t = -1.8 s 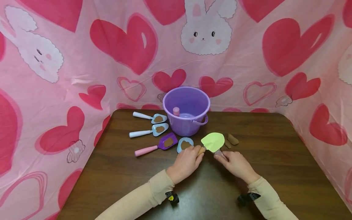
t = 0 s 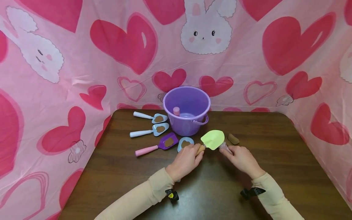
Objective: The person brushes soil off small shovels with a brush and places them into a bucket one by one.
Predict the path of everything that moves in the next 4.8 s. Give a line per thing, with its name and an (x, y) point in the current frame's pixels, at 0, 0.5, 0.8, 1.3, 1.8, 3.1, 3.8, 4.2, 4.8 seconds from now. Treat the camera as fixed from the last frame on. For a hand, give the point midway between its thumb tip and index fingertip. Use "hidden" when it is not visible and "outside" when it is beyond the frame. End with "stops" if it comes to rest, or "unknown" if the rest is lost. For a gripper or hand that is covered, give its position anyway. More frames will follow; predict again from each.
green shovel with wooden handle: (210, 141) (211, 141) (210, 141) (211, 140) (211, 143) (204, 129) (188, 116) (182, 114) (181, 114)
pink scrub brush: (225, 149) (220, 153) (225, 150) (222, 152) (229, 147) (228, 144) (225, 149) (224, 151) (223, 153)
left hand: (202, 154) (203, 153) (202, 154) (203, 152) (202, 155) (195, 138) (183, 116) (182, 109) (185, 109)
right hand: (226, 155) (221, 160) (226, 156) (224, 159) (230, 156) (231, 155) (229, 160) (228, 161) (228, 163)

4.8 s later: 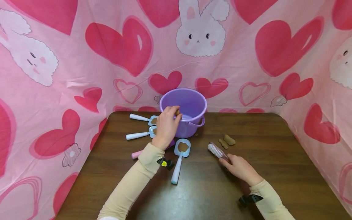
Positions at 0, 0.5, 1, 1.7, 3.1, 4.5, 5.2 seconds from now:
pink scrub brush: (219, 153) (219, 153) (218, 152) (217, 153) (210, 152) (213, 148) (214, 148)
light blue shovel with teal-tipped handle: (181, 155) (181, 155) (181, 155) (182, 155) (198, 150) stops
left hand: (181, 110) (177, 118) (179, 154) (176, 168) (189, 160) (189, 162) (191, 162)
right hand: (224, 163) (223, 164) (226, 159) (227, 161) (217, 160) (219, 158) (222, 157)

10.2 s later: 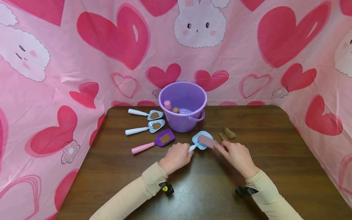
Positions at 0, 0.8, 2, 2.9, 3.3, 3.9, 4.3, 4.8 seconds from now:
pink scrub brush: (211, 144) (211, 144) (212, 142) (221, 135) (211, 148) (213, 150) (218, 142) (214, 148)
right hand: (220, 152) (219, 152) (221, 151) (228, 144) (215, 155) (215, 157) (221, 152) (215, 156)

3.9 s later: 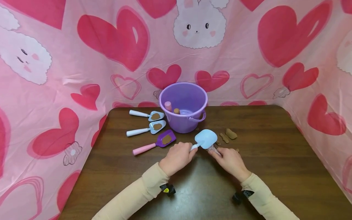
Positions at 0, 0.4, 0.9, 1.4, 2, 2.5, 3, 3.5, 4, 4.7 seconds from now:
pink scrub brush: (214, 150) (219, 142) (215, 149) (217, 146) (212, 148) (221, 142) (221, 144) (212, 147) (221, 143) (223, 139)
right hand: (216, 157) (222, 153) (216, 157) (220, 154) (215, 156) (225, 152) (223, 152) (215, 155) (222, 152) (228, 150)

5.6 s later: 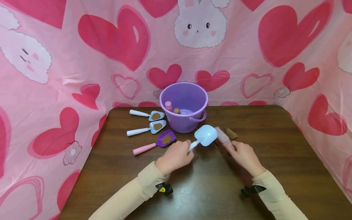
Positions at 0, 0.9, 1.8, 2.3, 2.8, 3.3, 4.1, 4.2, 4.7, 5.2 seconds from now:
pink scrub brush: (225, 139) (223, 145) (221, 145) (219, 145) (218, 147) (217, 149) (214, 149) (212, 148) (208, 148) (213, 144)
light blue shovel with teal-tipped handle: (201, 139) (187, 109) (179, 110) stops
purple shovel with pink handle: (158, 143) (158, 143) (158, 143) (158, 143) (158, 143) (158, 143) (174, 151) (179, 151) (196, 146) (196, 146)
left hand: (191, 151) (182, 112) (179, 109) (169, 138) (151, 145) (150, 151) (165, 159) (170, 160) (188, 155) (190, 156)
right hand: (229, 150) (228, 157) (226, 156) (227, 154) (227, 155) (227, 156) (223, 154) (222, 154) (217, 155) (220, 153)

